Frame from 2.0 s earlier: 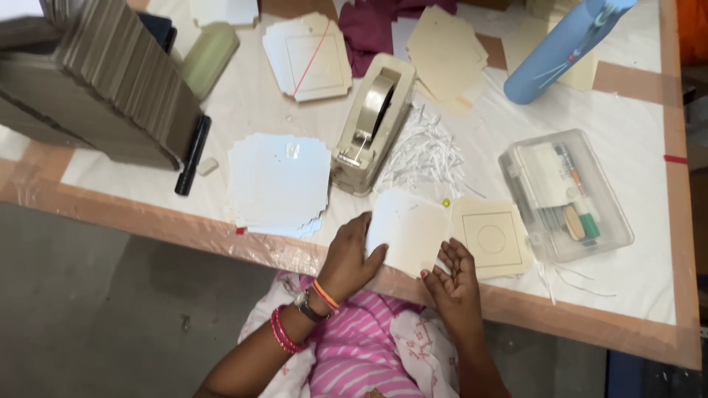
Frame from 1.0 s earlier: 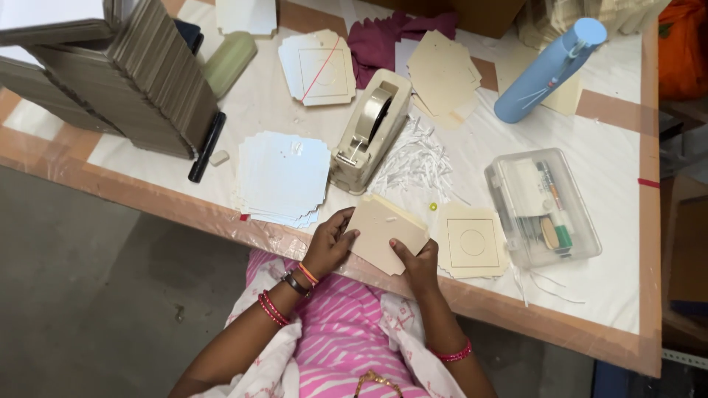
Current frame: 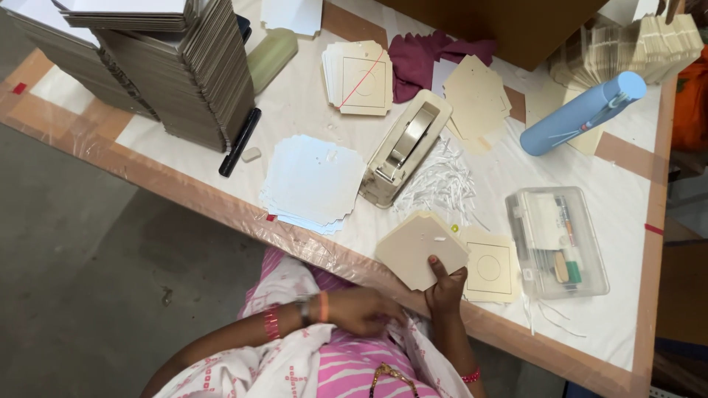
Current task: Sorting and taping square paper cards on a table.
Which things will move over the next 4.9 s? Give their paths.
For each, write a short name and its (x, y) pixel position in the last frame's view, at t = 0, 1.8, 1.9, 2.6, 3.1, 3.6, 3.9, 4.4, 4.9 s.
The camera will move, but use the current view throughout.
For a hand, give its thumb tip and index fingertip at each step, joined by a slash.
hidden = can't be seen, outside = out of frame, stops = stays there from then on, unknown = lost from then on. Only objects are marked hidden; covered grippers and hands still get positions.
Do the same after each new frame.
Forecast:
stack of cream square cards: (420, 251) (419, 243) (419, 243) (413, 243) (374, 248) (367, 230) (365, 227) (364, 229) (399, 220)
single cream square card: (420, 253) (419, 246) (419, 245) (413, 244) (374, 250) (367, 232) (366, 229) (365, 231) (400, 222)
right hand: (432, 257)/(438, 245) (431, 251)/(439, 238) (431, 252)/(439, 238) (423, 248)/(426, 236) (391, 248)/(389, 241) (376, 233)/(371, 200) (374, 231)/(368, 204) (374, 233)/(367, 212) (407, 226)/(406, 219)

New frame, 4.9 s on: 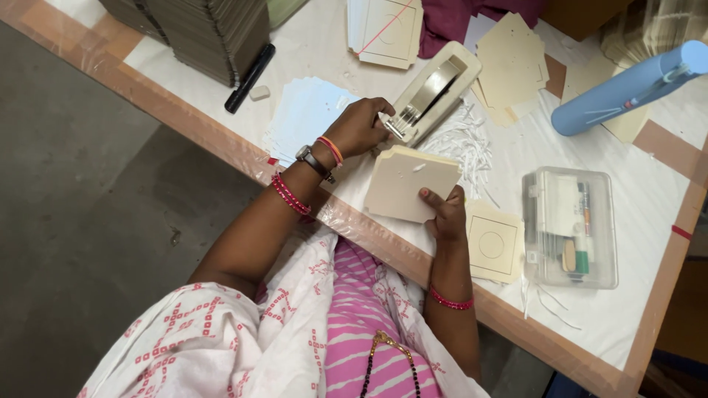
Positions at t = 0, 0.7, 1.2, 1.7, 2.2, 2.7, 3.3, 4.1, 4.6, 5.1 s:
stack of cream square cards: (412, 185) (439, 166) (442, 170) (437, 169) (440, 172) (443, 171) (442, 166) (439, 170) (435, 175) (373, 196)
single cream square card: (412, 187) (442, 167) (445, 170) (438, 169) (442, 172) (446, 171) (444, 167) (444, 169) (323, 97) (308, 104)
left hand: (387, 136)/(389, 117) (415, 154)/(435, 109) (434, 150)/(445, 109) (437, 149)/(428, 103) (444, 165)/(421, 101) (427, 160)/(414, 102) (430, 167)/(426, 110) (421, 153)/(418, 119) (289, 64)/(285, 51) (374, 103)/(367, 99)
right hand: (419, 192)/(419, 184) (436, 174)/(440, 164) (431, 178)/(435, 171) (424, 181)/(432, 171) (435, 181)/(440, 171) (448, 182)/(453, 173) (440, 178)/(449, 166) (439, 179)/(444, 170) (444, 182)/(450, 172) (379, 201)/(380, 172)

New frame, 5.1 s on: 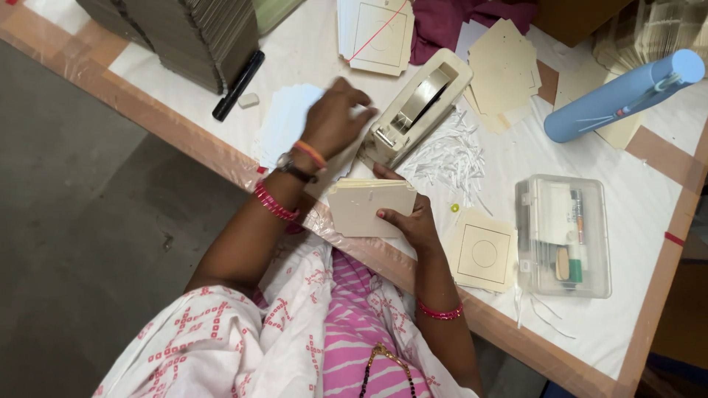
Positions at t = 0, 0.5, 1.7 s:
stack of cream square cards: (371, 207) (368, 207) (417, 176)
left hand: (372, 113)/(365, 108) (401, 120)/(396, 122) (365, 129)/(371, 108)
right hand: (377, 212)/(377, 182) (374, 213)/(378, 177) (425, 186)/(428, 178)

